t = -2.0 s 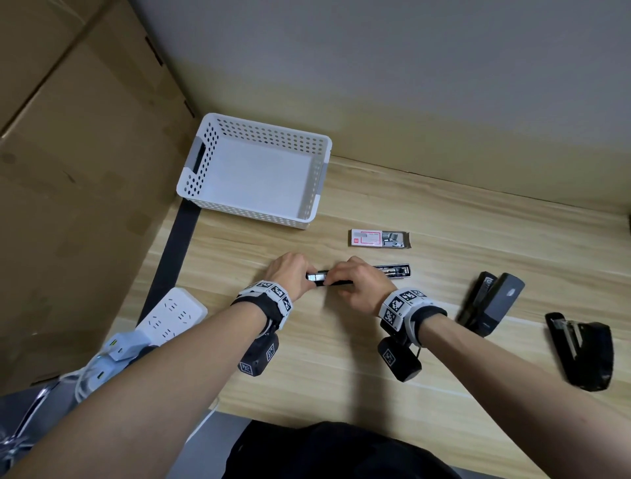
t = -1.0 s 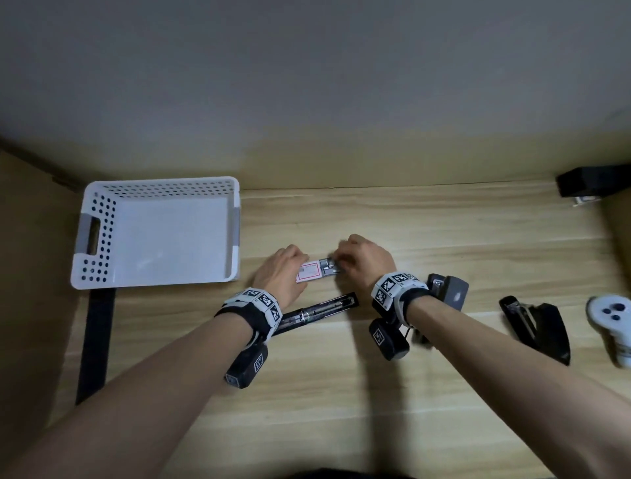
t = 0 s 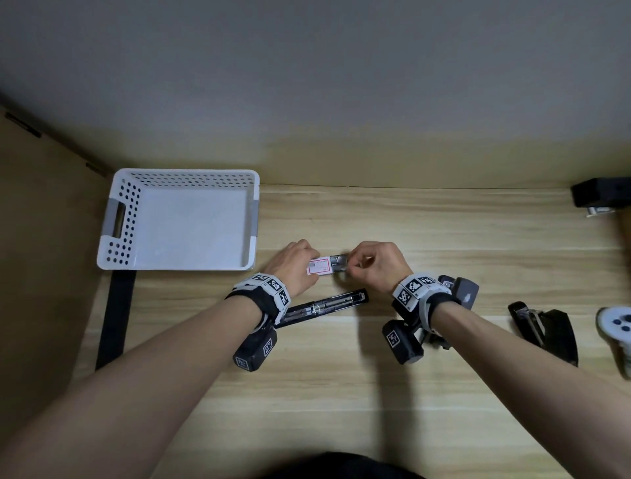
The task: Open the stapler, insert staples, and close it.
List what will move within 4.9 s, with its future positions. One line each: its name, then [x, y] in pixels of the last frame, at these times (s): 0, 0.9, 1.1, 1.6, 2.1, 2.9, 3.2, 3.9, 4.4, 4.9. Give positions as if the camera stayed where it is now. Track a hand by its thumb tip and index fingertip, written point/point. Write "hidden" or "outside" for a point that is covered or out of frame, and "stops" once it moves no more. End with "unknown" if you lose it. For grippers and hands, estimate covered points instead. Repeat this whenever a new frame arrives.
small black stapler: [317, 309] [306, 309] [305, 308] [307, 306] [307, 306] [313, 305] [302, 308] [316, 299] stops
left hand: [317, 272]/[320, 257] [264, 332]/[272, 328] [268, 329]/[272, 324] [270, 330]/[273, 325] [269, 331]/[272, 327] [268, 333]/[273, 326] [271, 339]/[271, 330] [302, 286]/[317, 271] [303, 283]/[319, 270] [293, 281]/[305, 267]
right hand: [347, 271]/[351, 272] [311, 321]/[307, 313] [302, 326]/[299, 317] [299, 320]/[295, 312] [298, 322]/[291, 311] [305, 338]/[286, 331] [319, 318]/[302, 316] [347, 260]/[341, 260] [345, 259]/[345, 259] [354, 273]/[351, 273]

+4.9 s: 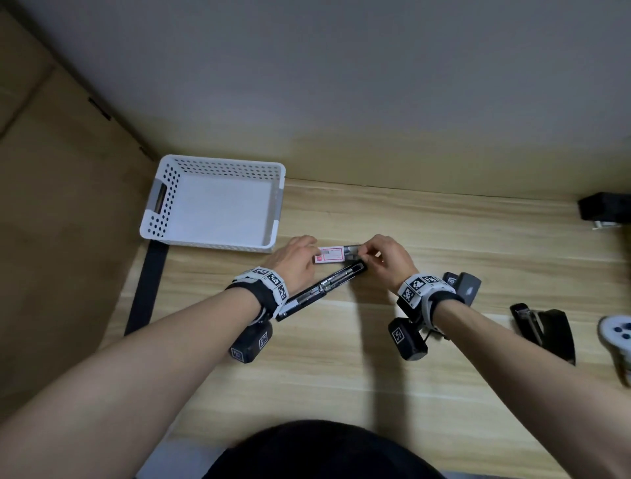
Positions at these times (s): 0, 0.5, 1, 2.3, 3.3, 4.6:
small black stapler: [321, 289] [310, 292] [308, 295] [324, 290] [329, 296] [308, 303]
left hand: [309, 262]/[321, 252] [276, 299]/[287, 288] [272, 315]/[283, 310] [284, 310]/[284, 305] [278, 308]/[281, 313] [271, 320]/[273, 301]
right hand: [365, 260]/[362, 259] [332, 282]/[330, 286] [315, 295]/[311, 291] [324, 299]/[309, 289] [373, 307]/[358, 288] [307, 315]/[300, 299]

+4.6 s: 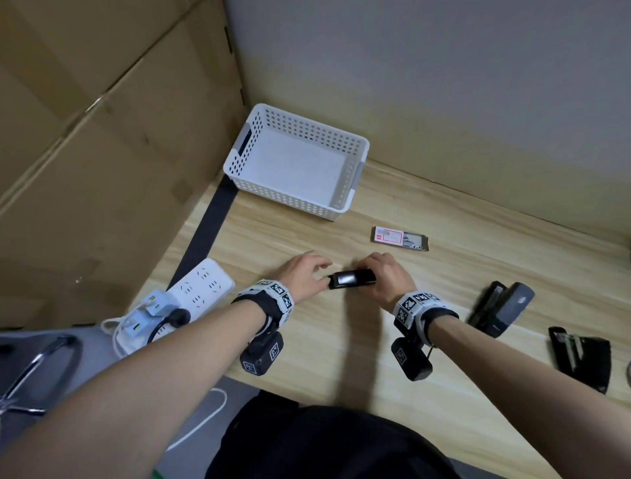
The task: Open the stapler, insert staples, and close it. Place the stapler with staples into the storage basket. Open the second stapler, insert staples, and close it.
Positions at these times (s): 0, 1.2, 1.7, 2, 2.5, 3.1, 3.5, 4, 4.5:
small black stapler: [352, 278] [352, 247] [338, 298] [342, 298] [336, 295] [298, 188] [278, 157] [264, 161] [268, 155]
left hand: [329, 280]/[332, 264] [341, 248]/[343, 236] [322, 300]/[323, 290] [324, 301]/[324, 292] [317, 298]/[320, 290] [281, 192]/[276, 188] [269, 155]/[257, 143] [254, 172]/[247, 153] [286, 174]/[281, 160]
right hand: [362, 285]/[356, 268] [365, 255]/[366, 243] [348, 310]/[346, 294] [359, 311]/[352, 293] [372, 298]/[366, 287] [342, 215]/[337, 199] [332, 185]/[327, 175] [336, 193]/[329, 186] [351, 208]/[341, 200]

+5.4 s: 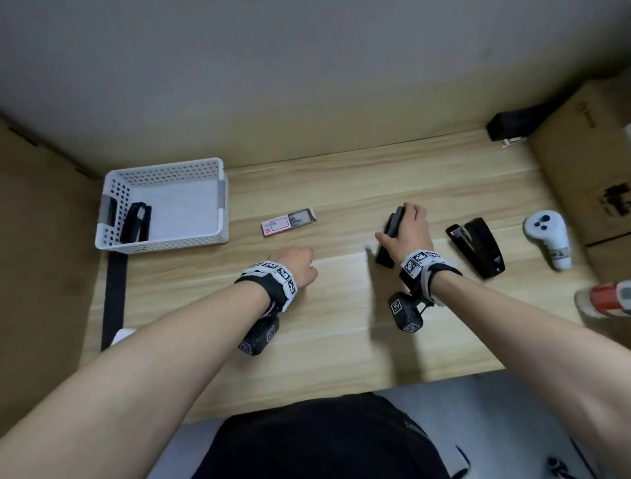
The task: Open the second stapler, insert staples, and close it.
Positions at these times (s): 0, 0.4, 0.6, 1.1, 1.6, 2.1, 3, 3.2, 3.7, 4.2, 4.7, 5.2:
grey and black stapler: [391, 235] [341, 248] [297, 268] [280, 282] [282, 281] [270, 279] [282, 267] [287, 268] [294, 264] [305, 272] [303, 273] [296, 273]
left hand: [308, 267]/[304, 265] [262, 286]/[260, 287] [240, 293]/[244, 288] [241, 302]/[243, 282] [254, 290]/[255, 278] [249, 287]/[247, 274] [248, 289]/[237, 278] [254, 291]/[236, 282] [254, 277]/[239, 268] [254, 288]/[248, 276] [258, 290]/[248, 273] [246, 291]/[246, 282]
right hand: [380, 236]/[405, 209] [342, 261]/[328, 229] [291, 278]/[272, 253] [277, 291]/[273, 262] [304, 274]/[300, 278] [273, 289]/[264, 272] [293, 256]/[287, 242] [292, 248]/[294, 238] [309, 256]/[318, 241] [336, 278]/[340, 259] [334, 274]/[338, 256] [318, 270]/[324, 254]

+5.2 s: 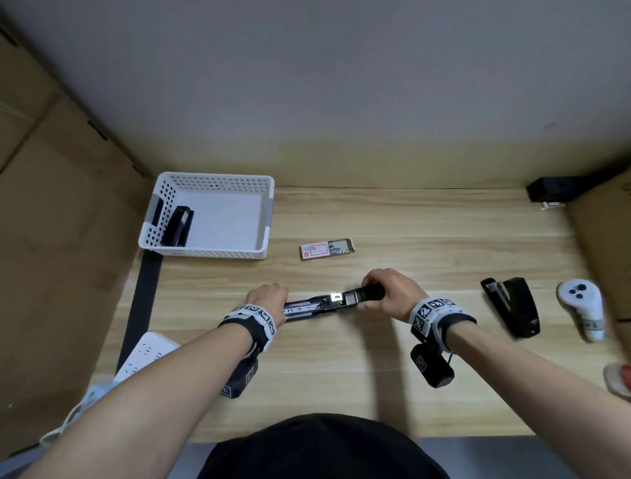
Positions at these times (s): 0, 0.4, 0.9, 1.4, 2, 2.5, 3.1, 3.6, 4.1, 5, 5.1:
grey and black stapler: [331, 302] [330, 302] [330, 302] [330, 302] [330, 302] [330, 302] [333, 295] [378, 277] [407, 275] stops
pink and white staple box: [326, 249] [326, 249] [326, 249] [330, 246] [329, 252] [315, 260] stops
short silver staple strip: hidden hidden hidden hidden [348, 239] [344, 239] [354, 291] [386, 331] [355, 328] [303, 327] [304, 327]
short silver staple strip: hidden hidden hidden hidden [346, 235] [343, 235] [353, 290] [387, 328] [354, 324] [299, 319] [299, 319]
left hand: [280, 314]/[280, 304] [273, 301]/[283, 297] [313, 256]/[314, 241] [319, 251]/[319, 240] [315, 256]/[315, 245] [291, 272]/[291, 263] [298, 341]/[300, 325] [323, 301]/[341, 289] [324, 300]/[338, 286] [284, 323]/[292, 312] [283, 323]/[292, 313]
right hand: [359, 305]/[366, 289] [354, 252]/[357, 257] [344, 246]/[341, 245] [342, 243]/[343, 242] [350, 239]/[351, 243] [344, 238]/[349, 241] [356, 290]/[362, 294] [386, 333]/[393, 338] [358, 328]/[361, 332] [303, 337]/[309, 321] [303, 332]/[308, 324]

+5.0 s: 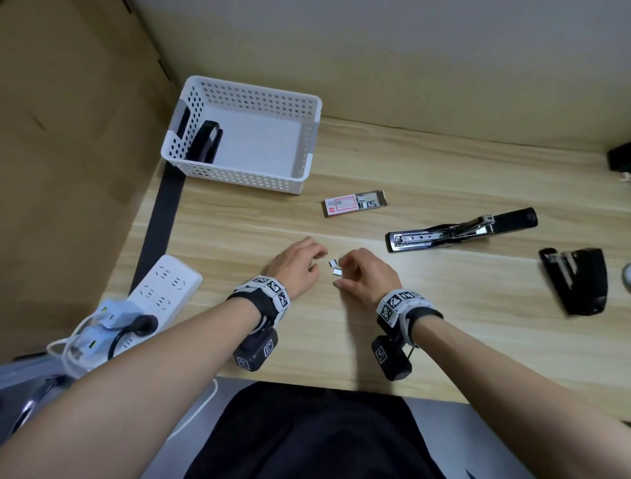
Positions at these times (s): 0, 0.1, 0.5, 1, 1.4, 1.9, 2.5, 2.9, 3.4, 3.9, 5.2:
short silver staple strip: [337, 272] [337, 272] [345, 270] [348, 267] [385, 244] [416, 235] [417, 236] hidden hidden hidden hidden
short silver staple strip: [333, 264] [333, 264] [333, 264] [333, 264] [333, 264] [333, 264] [333, 264] [333, 264] [333, 264] [333, 264] [339, 252]
left hand: [316, 264]/[326, 254] [315, 264]/[326, 255] [313, 263]/[324, 259] [352, 270]/[348, 260] [391, 243]/[384, 241] [424, 231]/[416, 230] [421, 234]/[415, 232] [403, 238]/[398, 236] [403, 240]/[399, 237] [325, 244]/[331, 243] [313, 258]/[320, 254]
right hand: [337, 282]/[344, 267] [337, 277]/[343, 269] [345, 267]/[352, 274] [393, 269]/[398, 279] [438, 264]/[439, 275] [450, 263]/[454, 276] [440, 255]/[447, 271] [428, 264]/[416, 242] [450, 260]/[435, 243] [370, 265]/[360, 258] [352, 249]/[344, 247]

